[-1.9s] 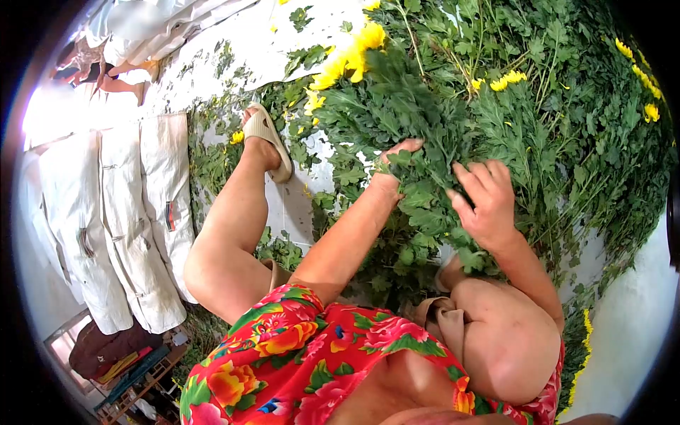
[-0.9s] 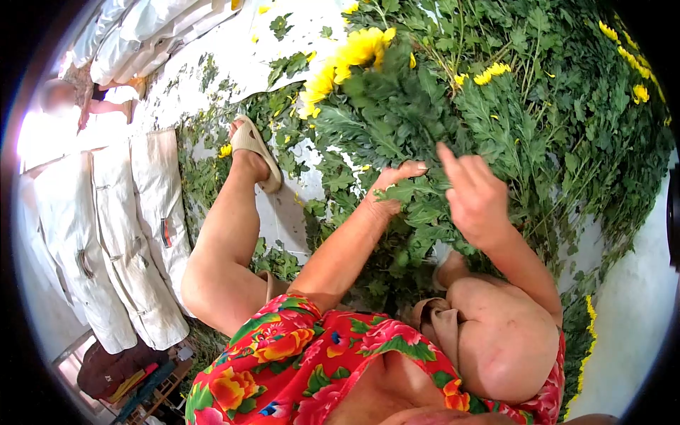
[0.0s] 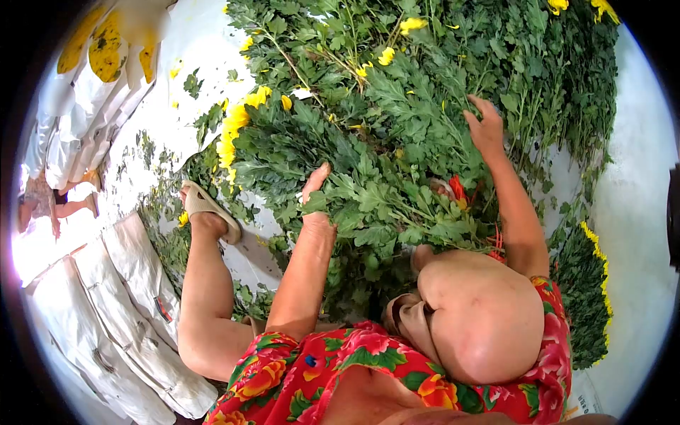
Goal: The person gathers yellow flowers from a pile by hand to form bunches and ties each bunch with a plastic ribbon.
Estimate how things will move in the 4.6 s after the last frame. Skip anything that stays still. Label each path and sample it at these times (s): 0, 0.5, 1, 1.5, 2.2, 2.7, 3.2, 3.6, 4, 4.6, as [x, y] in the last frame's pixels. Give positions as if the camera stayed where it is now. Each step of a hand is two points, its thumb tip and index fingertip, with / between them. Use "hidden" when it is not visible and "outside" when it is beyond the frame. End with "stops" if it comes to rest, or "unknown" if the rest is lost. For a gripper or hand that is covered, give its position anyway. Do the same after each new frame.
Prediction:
bunch of yellow chrysanthemums: [324, 170] [324, 160] [304, 147] [302, 147] hidden [242, 352] [302, 373] [341, 356] [352, 318] [334, 326]
left hand: [322, 164]/[335, 156] [329, 161]/[347, 150] [327, 166]/[353, 137] [325, 164]/[344, 133] unknown
right hand: [465, 113]/[471, 94] [461, 105]/[470, 92] [388, 163]/[373, 125] [378, 172]/[353, 148] [485, 201]/[486, 177] outside [367, 360]/[289, 385] [377, 372]/[327, 392] [499, 301]/[506, 292] [555, 242]/[550, 242]

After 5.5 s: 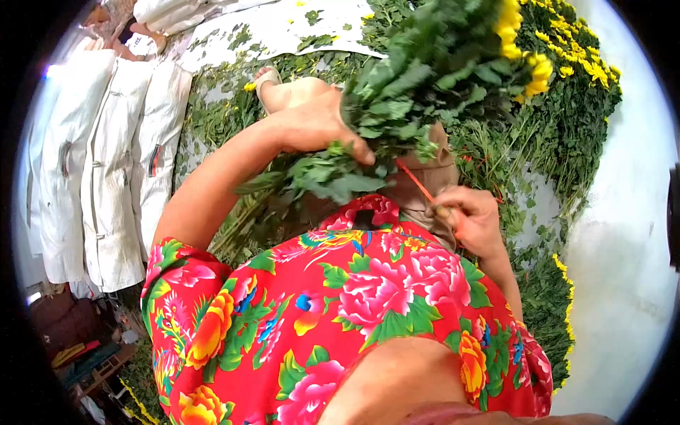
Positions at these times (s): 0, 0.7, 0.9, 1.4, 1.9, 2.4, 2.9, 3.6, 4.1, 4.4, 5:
bunch of yellow chrysanthemums: [393, 112] [411, 155] [394, 159] [390, 160] [395, 168] [397, 159] [393, 159] [391, 163] [388, 129] [390, 137] [396, 125]
red plastic ribbon: [416, 183] [382, 126] [375, 128] [394, 126] [392, 142] [367, 142] [388, 147] [383, 162] [390, 140] [385, 145] [378, 118]
left hand: [361, 167]/[348, 131] [384, 163]/[375, 141] [336, 125]/[327, 118] [365, 118]/[367, 136] [390, 144]/[385, 146] [382, 146]/[372, 141] [378, 140]/[378, 134] [361, 134]/[354, 132] [355, 115]/[368, 130] [341, 108]/[349, 124] [381, 140]/[381, 132]
right hand: [441, 211]/[436, 202] [380, 120]/[381, 126] [376, 121]/[377, 128] [397, 113]/[392, 121] [400, 114]/[397, 112] [392, 173]/[390, 166] [394, 145]/[383, 135] [398, 190]/[400, 187] [408, 135]/[399, 149] [416, 144]/[411, 157] [392, 125]/[386, 114]

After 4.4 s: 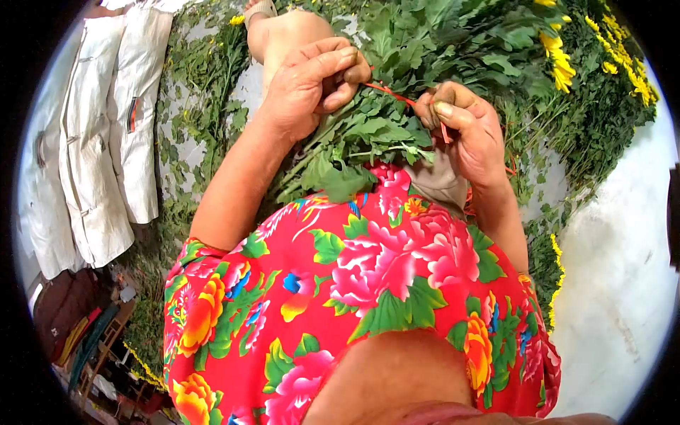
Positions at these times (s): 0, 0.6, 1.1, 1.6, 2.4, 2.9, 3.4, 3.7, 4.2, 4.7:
bunch of yellow chrysanthemums: [409, 90] [419, 78] [417, 73] [401, 84] [423, 60] [636, 149] [564, 342] [538, 300] [526, 286] hidden
red plastic ribbon: [402, 99] [396, 65] [394, 90] [393, 87] [394, 67] [646, 136] [587, 349] hidden hidden hidden
left hand: [347, 48]/[356, 68] [396, 91]/[397, 81] [386, 83]/[379, 79] [378, 69]/[393, 57] [365, 114]/[357, 57] [594, 146]/[595, 65] outside outside outside [359, 26]/[361, 14]
right hand: [439, 103]/[431, 117] [417, 78]/[410, 63] [417, 89]/[415, 71] [401, 66]/[381, 56] [430, 142]/[434, 135] [595, 229]/[619, 156] [572, 335]/[573, 352] [535, 295]/[537, 316] [526, 268]/[528, 273] [544, 94]/[574, 108]

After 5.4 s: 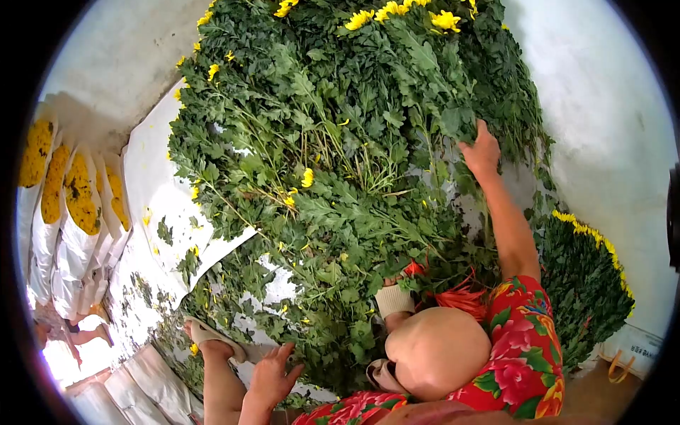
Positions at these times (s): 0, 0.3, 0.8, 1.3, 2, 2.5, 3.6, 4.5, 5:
bunch of yellow chrysanthemums: [441, 96] [418, 174] [427, 204] [350, 230] [314, 266] [312, 270] [348, 271] [348, 278] [345, 279]
left hand: [301, 368]/[289, 347] [308, 376]/[297, 357] [360, 333]/[356, 320] [362, 256]/[365, 242] [304, 252]/[314, 240] [292, 258]/[308, 244] [335, 258]/[350, 244] [335, 262]/[348, 249] [332, 263]/[348, 248]
right hand: [461, 146]/[477, 122] [462, 233]/[472, 201] [445, 191]/[448, 172] [389, 235]/[382, 222] [413, 190]/[414, 170] [400, 287]/[392, 277] [400, 228]/[401, 196] [402, 210]/[405, 185] [410, 193]/[413, 166]

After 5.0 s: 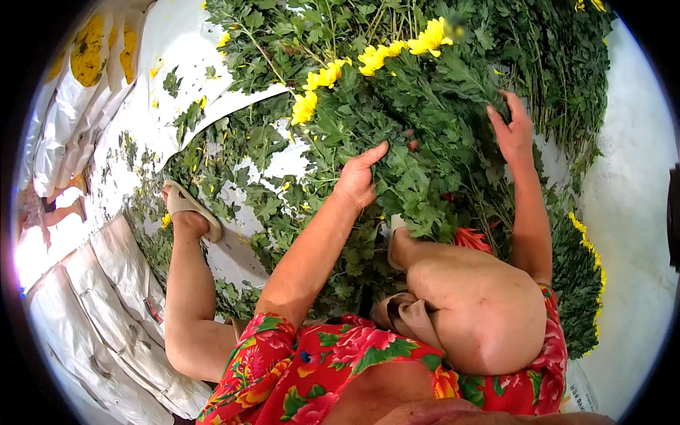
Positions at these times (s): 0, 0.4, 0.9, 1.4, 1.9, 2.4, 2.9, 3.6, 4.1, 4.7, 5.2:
bunch of yellow chrysanthemums: [391, 165] [394, 141] [370, 165] [374, 156] [375, 147] [388, 138] [372, 148] [348, 162] [348, 157] [349, 178] [355, 179]
left hand: [386, 141]/[405, 132] [397, 142]/[409, 135] [362, 145]/[372, 141] [374, 141]/[383, 135] [378, 144]/[384, 134] [380, 148]/[398, 142] [368, 165]/[385, 147] [321, 144]/[348, 134] [339, 159]/[356, 142] [339, 164]/[353, 155] [343, 162]/[357, 154]
right hand: [487, 109]/[498, 89] [428, 148]/[434, 114] [444, 123]/[451, 102] [457, 125]/[463, 97] [410, 181]/[412, 140] [428, 163]/[434, 126] [404, 189]/[404, 145] [477, 116]/[485, 98] [403, 191]/[377, 169] [444, 133]/[446, 118] [443, 132]/[451, 114]

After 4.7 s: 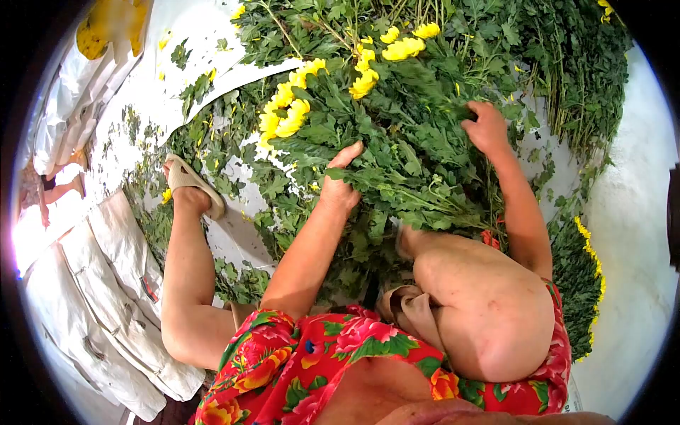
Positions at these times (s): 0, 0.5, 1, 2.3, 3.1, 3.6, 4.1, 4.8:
bunch of yellow chrysanthemums: [367, 159] [374, 160] [367, 149] [358, 162] [353, 153] [351, 167] stops
left hand: [358, 144]/[372, 136] [363, 142]/[377, 135] [364, 136]/[381, 129] [355, 144]/[368, 138] [360, 146]/[373, 129] [336, 151]/[348, 140] stops
right hand: [465, 123]/[467, 108] [465, 122]/[473, 105] [522, 87]/[531, 72] [478, 98]/[482, 80] [400, 156]/[377, 131] [504, 88]/[509, 74] [436, 103]/[435, 83] [465, 116]/[475, 93]

